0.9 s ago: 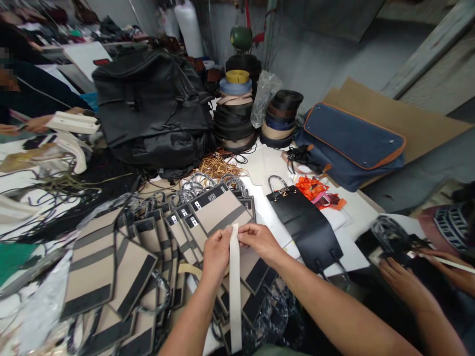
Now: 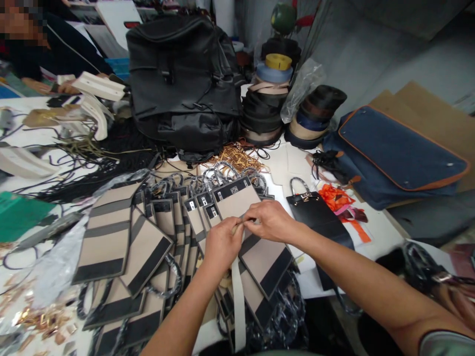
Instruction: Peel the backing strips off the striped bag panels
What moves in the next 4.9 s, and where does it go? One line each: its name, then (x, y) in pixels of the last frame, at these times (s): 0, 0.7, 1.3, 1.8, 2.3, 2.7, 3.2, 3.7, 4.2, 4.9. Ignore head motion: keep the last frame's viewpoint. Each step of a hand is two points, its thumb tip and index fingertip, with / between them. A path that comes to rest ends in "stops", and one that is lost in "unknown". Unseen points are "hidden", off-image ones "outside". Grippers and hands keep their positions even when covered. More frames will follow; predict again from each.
cream tape strip with backing: (238, 292) (237, 269) (240, 283) (239, 294) (235, 283) (234, 278) (233, 282) (238, 293) (232, 289) (226, 278)
left hand: (242, 225)/(246, 225) (237, 218)/(237, 221) (241, 223)/(237, 233) (245, 231)/(245, 227) (238, 226)/(238, 229) (235, 224)/(235, 227) (230, 218)/(227, 232) (238, 229)/(239, 224) (227, 227)/(229, 230) (216, 221)/(217, 222)
right hand: (247, 223)/(244, 224) (242, 182)/(243, 177) (243, 210)/(240, 205) (245, 228)/(245, 226) (233, 192)/(234, 193) (228, 189)/(229, 187) (232, 203)/(229, 199) (240, 225)/(237, 221) (222, 198)/(222, 200) (216, 188)/(215, 189)

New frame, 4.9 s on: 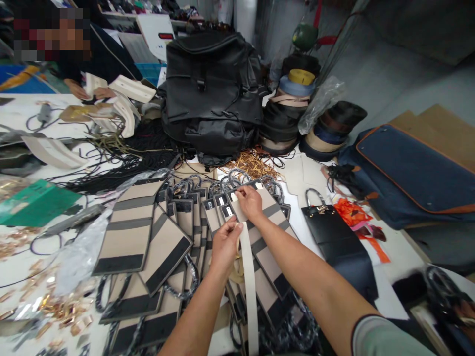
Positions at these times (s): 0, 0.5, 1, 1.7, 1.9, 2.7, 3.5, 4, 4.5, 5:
cream tape strip with backing: (250, 285) (290, 311) (282, 319) (284, 325) (284, 322) (273, 298) (277, 314) (273, 321) (262, 308) (266, 301)
striped bag panel with black reverse: (269, 240) (319, 228) (346, 249) stops
left hand: (240, 225)/(240, 227) (289, 231)/(284, 233) (283, 243)/(275, 259) (288, 260)/(288, 253) (285, 258)/(286, 263) (271, 244)/(271, 248) (285, 251)/(280, 246) (284, 257)/(285, 255) (269, 243)/(269, 247) (267, 246)/(267, 247)
right hand: (238, 192)/(236, 193) (319, 210)/(310, 202) (358, 222)/(361, 215) (293, 257)/(289, 252) (291, 257)/(287, 253) (280, 209)/(281, 204) (285, 249)/(281, 237) (289, 252)/(286, 250) (270, 230)/(268, 234) (267, 213)/(267, 212)

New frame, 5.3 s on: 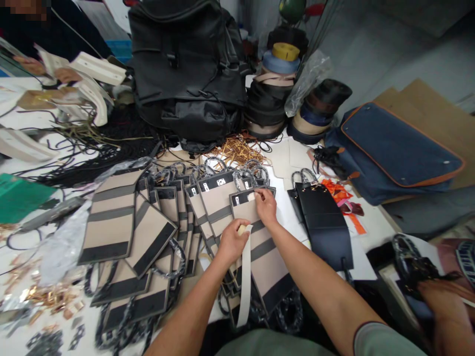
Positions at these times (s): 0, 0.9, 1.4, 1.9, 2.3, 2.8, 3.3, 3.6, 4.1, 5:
cream tape strip with backing: (246, 275) (245, 283) (240, 275) (238, 276) (268, 295) (258, 285) (243, 284) (238, 282) (234, 266) (243, 257)
striped bag panel with black reverse: (266, 252) (266, 252) (266, 252) (266, 252) (312, 225) (322, 219) stops
left hand: (248, 232)/(250, 225) (253, 232)/(255, 237) (236, 223)/(237, 224) (236, 219)/(235, 219) (277, 231)/(270, 235) (259, 222)/(254, 238) (245, 234)/(243, 225) (238, 228)/(240, 231) (228, 214)/(228, 217) unknown
right hand: (256, 194)/(254, 191) (255, 213)/(256, 217) (235, 202)/(236, 199) (241, 207)/(241, 198) (330, 195)/(320, 189) (274, 229)/(268, 219) (245, 231)/(243, 224) (242, 225)/(240, 227) (233, 176)/(233, 178) (222, 196)/(223, 192)

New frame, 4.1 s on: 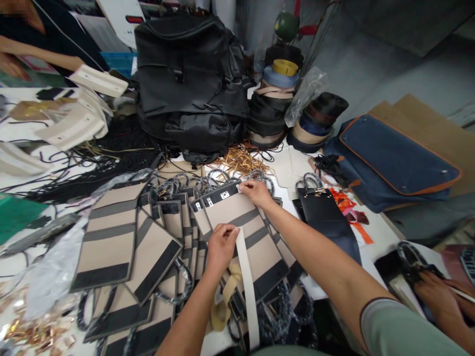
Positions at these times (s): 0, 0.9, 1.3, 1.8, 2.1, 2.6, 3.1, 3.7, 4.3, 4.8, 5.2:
cream tape strip with backing: (248, 287) (258, 276) (263, 272) (268, 270) (263, 270) (242, 283) (237, 283) (235, 302) (230, 316) (223, 299) (219, 296)
right hand: (241, 188)/(240, 190) (232, 210)/(232, 205) (250, 232)/(249, 224) (256, 228)/(253, 230) (247, 224)/(248, 226) (231, 190)/(231, 196) (224, 193)/(224, 186) (221, 231)/(218, 223) (220, 231)/(220, 233) (206, 202)/(207, 204) (210, 195)/(211, 192)

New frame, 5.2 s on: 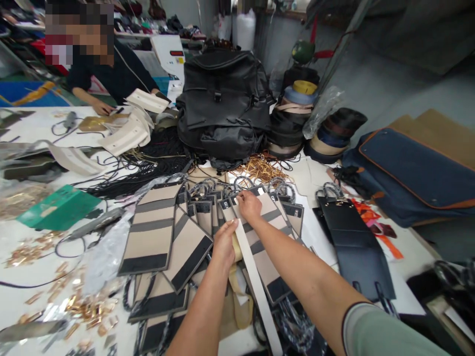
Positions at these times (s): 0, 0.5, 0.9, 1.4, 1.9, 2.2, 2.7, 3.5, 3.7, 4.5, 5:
cream tape strip with backing: (256, 285) (312, 293) (317, 314) (320, 332) (318, 351) (306, 349) (278, 317) (261, 286) (260, 283) (272, 294) (260, 287)
striped bag panel with black reverse: (270, 247) (307, 229) (362, 247) (370, 238) stops
left hand: (240, 220)/(238, 222) (300, 224)/(295, 225) (306, 244)/(295, 257) (305, 270)/(289, 253) (300, 283)/(295, 278) (294, 281)/(299, 274) (269, 255)/(270, 264) (253, 243)/(254, 249) (251, 238)/(252, 249) (267, 238)/(266, 237) (251, 232)/(252, 237)
right hand: (240, 196)/(240, 194) (318, 208)/(310, 200) (388, 215)/(389, 207) (307, 275)/(300, 272) (310, 290)/(298, 267) (300, 279)/(295, 277) (273, 250)/(274, 252) (250, 192)/(252, 191) (253, 190)/(252, 187) (266, 233)/(265, 230) (254, 224)/(254, 227)

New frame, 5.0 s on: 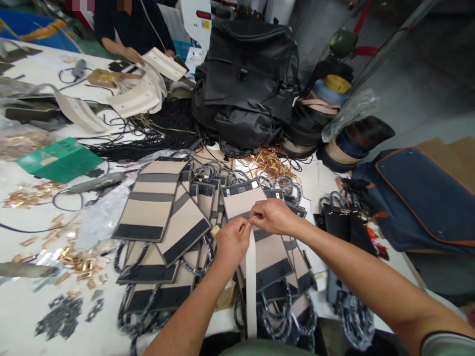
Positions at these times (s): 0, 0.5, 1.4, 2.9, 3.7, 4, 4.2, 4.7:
cream tape strip with backing: (251, 280) (247, 273) (255, 285) (238, 273) (289, 306) (283, 306) (285, 307) (294, 307)
striped bag panel with black reverse: (258, 237) (258, 237) (258, 237) (258, 237) (353, 238) (345, 237) (346, 247) (348, 254)
left hand: (250, 224)/(249, 230) (247, 231)/(246, 237) (258, 231)/(254, 224) (233, 226)/(233, 230) (297, 251)/(291, 257) (292, 252)/(283, 259) (289, 250)/(278, 260) (298, 250)/(291, 256)
right hand: (255, 218)/(254, 220) (239, 188)/(240, 190) (254, 228)/(251, 219) (230, 186)/(232, 186) (383, 213)/(371, 206) (369, 215)/(364, 215) (367, 221)/(367, 221) (295, 258)/(290, 256)

